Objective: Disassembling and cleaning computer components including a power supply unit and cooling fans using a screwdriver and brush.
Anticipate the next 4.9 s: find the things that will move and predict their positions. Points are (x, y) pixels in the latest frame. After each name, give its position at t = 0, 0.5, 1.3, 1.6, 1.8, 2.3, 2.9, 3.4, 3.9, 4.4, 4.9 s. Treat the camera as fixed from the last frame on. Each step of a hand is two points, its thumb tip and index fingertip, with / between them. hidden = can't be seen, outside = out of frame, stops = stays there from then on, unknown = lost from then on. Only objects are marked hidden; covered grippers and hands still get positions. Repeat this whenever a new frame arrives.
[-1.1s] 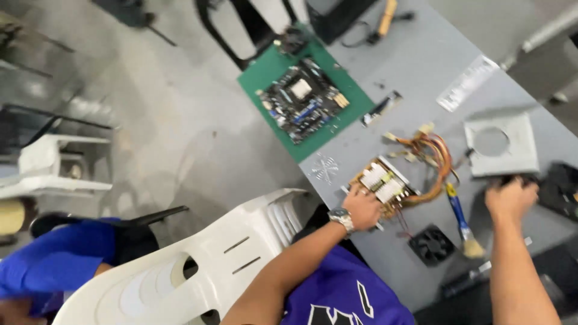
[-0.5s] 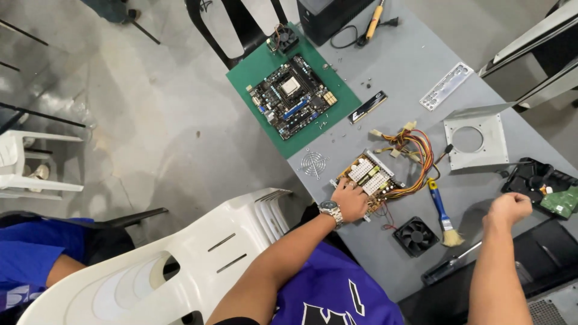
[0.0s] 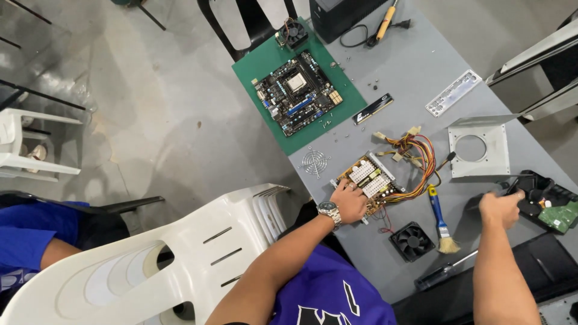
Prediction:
multicolored power supply wire bundle: (424, 153) (424, 153) (429, 162) (434, 164) (428, 166) (427, 166) (431, 163) (434, 165) (432, 164) (434, 165) (440, 167)
left hand: (368, 203)/(360, 203) (369, 203)/(362, 199) (406, 208)/(406, 197) (419, 200)/(409, 196) (406, 194)/(407, 189) (421, 192)/(412, 184) (424, 188)/(417, 183) (422, 193)/(419, 193) (417, 191)/(419, 185) (423, 198)/(420, 189) (425, 201)/(420, 192)
right hand: (496, 196)/(520, 194) (483, 190)/(484, 193) (411, 203)/(411, 198) (408, 205)/(416, 199) (407, 201)/(414, 196) (411, 202)/(418, 195) (417, 199)/(419, 196) (413, 198)/(424, 191) (409, 199)/(426, 188) (406, 196)/(430, 190) (410, 199)/(445, 192)

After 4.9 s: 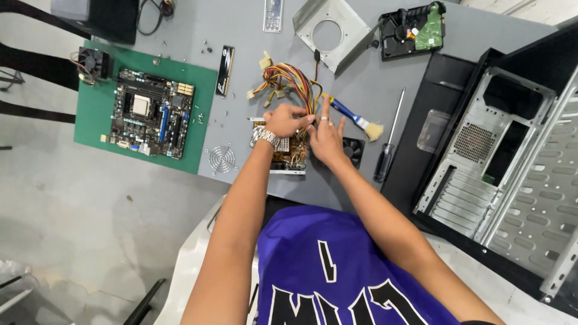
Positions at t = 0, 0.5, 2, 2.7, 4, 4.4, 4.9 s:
multicolored power supply wire bundle: (300, 81) (296, 80) (291, 80) (297, 78) (292, 77) (289, 76) (299, 83)
small black plastic cable clip: (375, 43) (375, 43) (328, 125) (328, 125) (302, 121) (299, 123) (305, 120)
left hand: (317, 119)/(310, 112) (314, 118)/(308, 112) (313, 112)/(303, 116) (306, 118)/(314, 111) (310, 111)/(312, 110) (310, 107)/(308, 118) (310, 104)/(303, 119)
right hand: (309, 125)/(328, 95) (366, 81)/(365, 64) (326, 127)/(332, 112) (325, 127)/(328, 114) (304, 127)/(301, 122) (304, 124)/(301, 120) (307, 123)/(308, 116)

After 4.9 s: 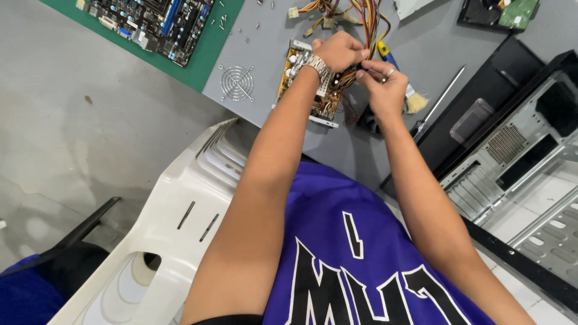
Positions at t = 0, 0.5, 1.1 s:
left hand: (369, 49)/(355, 65) (365, 47)/(347, 55) (361, 52)/(351, 63)
right hand: (359, 71)/(364, 63) (362, 63)/(378, 53) (358, 63)/(370, 55)

